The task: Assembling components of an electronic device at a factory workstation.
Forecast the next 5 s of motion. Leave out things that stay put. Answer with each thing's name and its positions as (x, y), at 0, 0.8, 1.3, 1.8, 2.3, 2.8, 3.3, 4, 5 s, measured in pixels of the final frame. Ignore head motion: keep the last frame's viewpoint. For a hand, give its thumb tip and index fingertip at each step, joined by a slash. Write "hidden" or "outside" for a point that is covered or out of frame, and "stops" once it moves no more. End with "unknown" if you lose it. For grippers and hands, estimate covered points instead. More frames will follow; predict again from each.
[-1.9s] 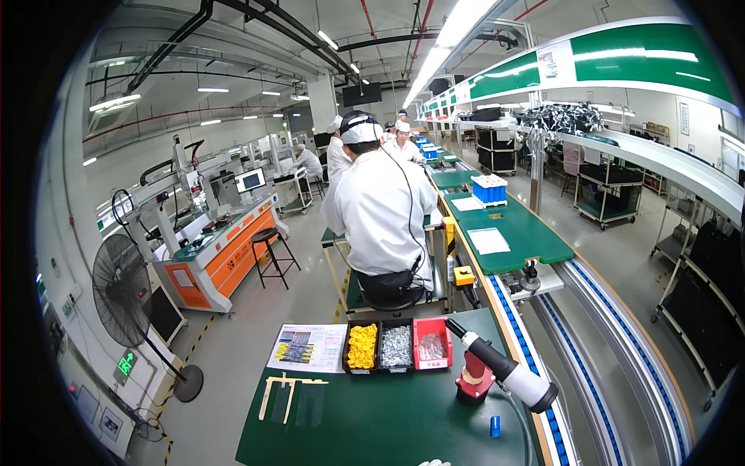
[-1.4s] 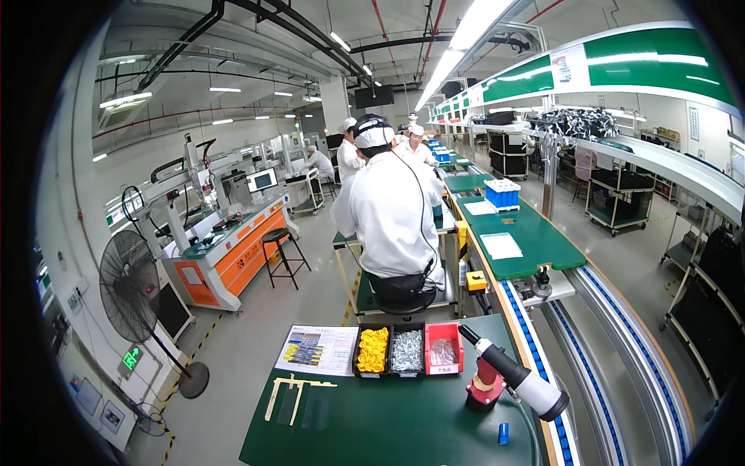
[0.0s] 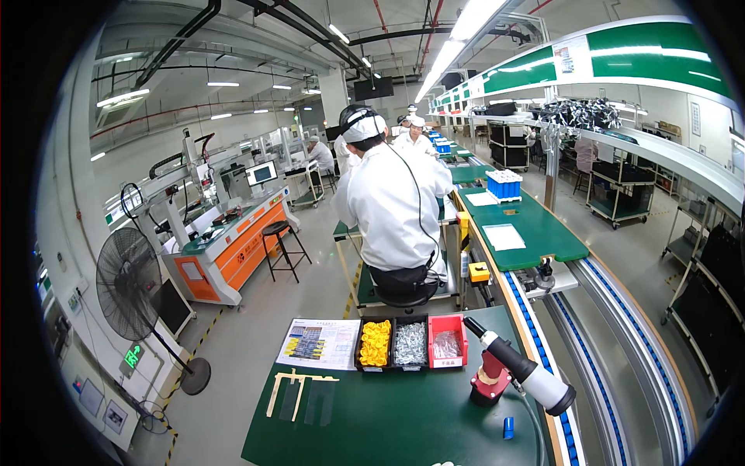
left hand: outside outside (356, 416)/(361, 413) (433, 451)/(438, 446) outside stops

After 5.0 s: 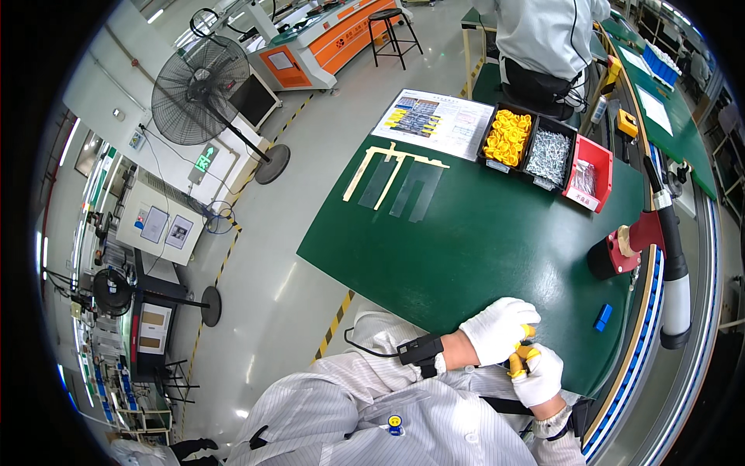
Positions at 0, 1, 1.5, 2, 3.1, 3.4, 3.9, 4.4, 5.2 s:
left hand: (520, 343)/(529, 333) outside outside outside outside outside (526, 349)/(540, 325) (517, 345)/(526, 326) (514, 329)/(526, 324)
right hand: (513, 358)/(519, 353) (510, 358)/(513, 353) (510, 359)/(512, 354) (510, 357)/(513, 354) (514, 357)/(516, 354) (515, 356)/(517, 352) (522, 353)/(525, 352) (516, 351)/(533, 323) (522, 351)/(530, 327)

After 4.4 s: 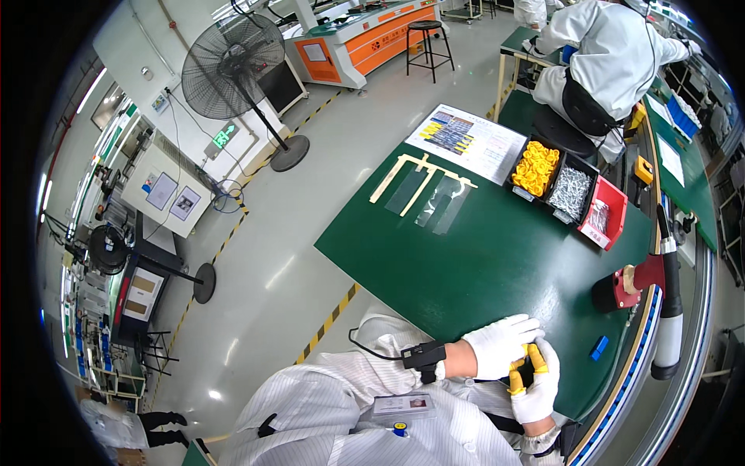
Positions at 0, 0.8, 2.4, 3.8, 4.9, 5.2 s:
left hand: (518, 364)/(528, 348) (517, 350)/(528, 346) (523, 314)/(536, 319) (532, 308)/(541, 306) (534, 324)/(539, 312) (536, 314)/(540, 310)
right hand: (517, 370)/(535, 346) (522, 371)/(532, 349) (472, 329)/(476, 332) (450, 364)/(450, 360) (458, 353)/(465, 342) (427, 336)/(442, 322)

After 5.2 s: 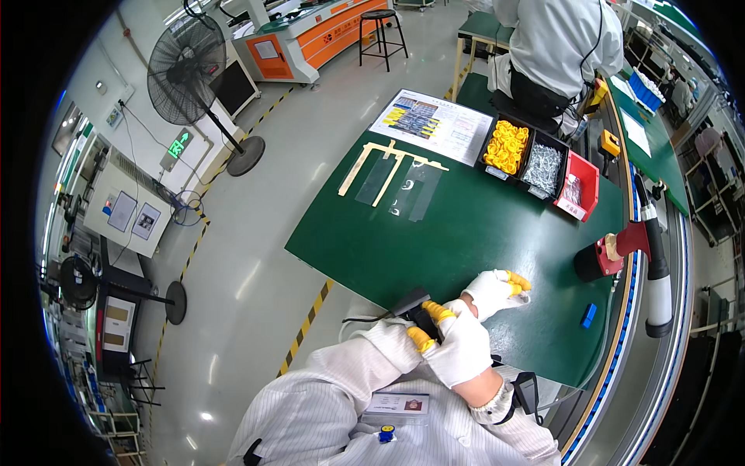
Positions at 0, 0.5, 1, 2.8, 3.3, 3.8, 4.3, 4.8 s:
left hand: (521, 291)/(524, 287) (520, 301)/(525, 292) (521, 296)/(528, 292) (524, 313)/(531, 309) (501, 313)/(512, 318) (497, 310)/(507, 309) (453, 260)/(460, 252) (434, 217)/(450, 212)
right hand: (419, 328)/(432, 312) (454, 332)/(462, 328) (434, 351)/(446, 338) (418, 328)/(423, 304) (441, 341)/(444, 312) (441, 317)/(440, 293) (455, 303)/(460, 301) (420, 329)/(434, 312)

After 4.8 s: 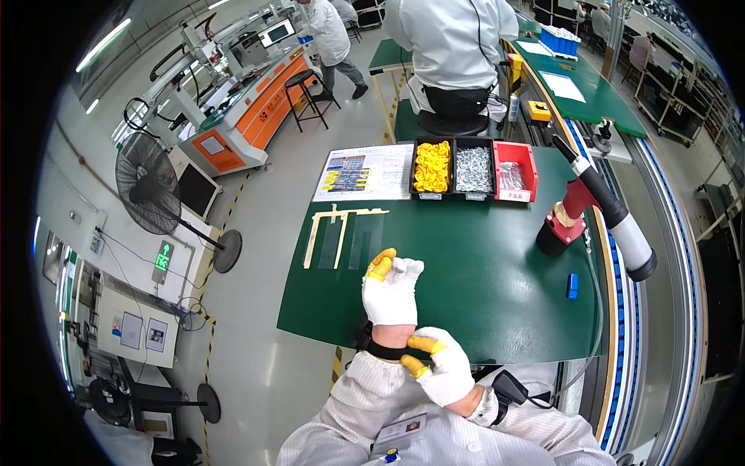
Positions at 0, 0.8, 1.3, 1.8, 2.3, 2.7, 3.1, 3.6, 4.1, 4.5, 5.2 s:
left hand: (379, 261)/(390, 252) (421, 261)/(427, 255) (417, 256)/(431, 249) (483, 312)/(489, 299) (500, 359)/(504, 346) (493, 349)/(487, 343) (505, 379)/(504, 370) (497, 359)/(495, 352) (509, 358)/(512, 354) (500, 350)/(506, 343) (498, 382)/(501, 369)
right hand: (404, 360)/(411, 341) (403, 383)/(410, 362) (421, 379)/(414, 370) (437, 369)/(429, 357) (445, 311)/(446, 307) (447, 308)/(447, 304) (446, 299)/(440, 292) (473, 269)/(468, 260) (516, 251)/(511, 242) (455, 313)/(446, 307) (464, 300)/(462, 298)

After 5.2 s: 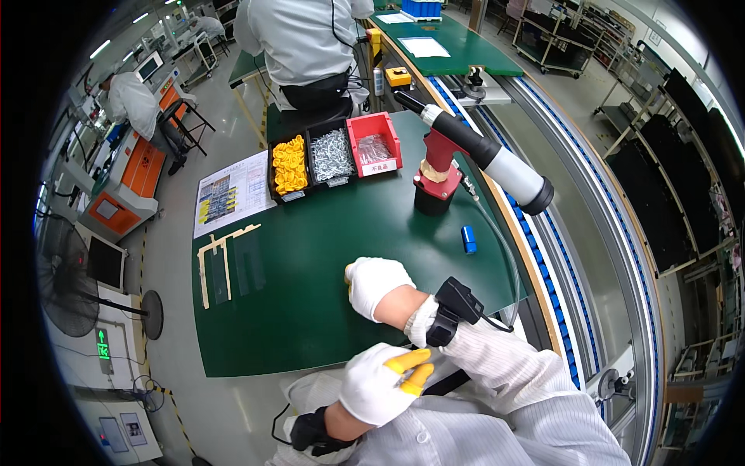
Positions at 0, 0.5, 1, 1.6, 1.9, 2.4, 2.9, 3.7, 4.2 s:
left hand: (419, 364)/(414, 350) (428, 338)/(415, 320) (431, 339)/(421, 331) (429, 338)/(420, 329) (423, 343)/(415, 336) (414, 351)/(400, 340) (406, 351)/(401, 346) (408, 353)/(411, 334) (386, 414)/(393, 395)
right hand: (359, 289)/(357, 289) (352, 268)/(353, 267) (345, 264)/(344, 263) (350, 263)/(346, 262) (350, 259)/(351, 257) (356, 250)/(360, 245) (353, 246)/(347, 241) (330, 307)/(324, 301) (337, 328)/(345, 323)

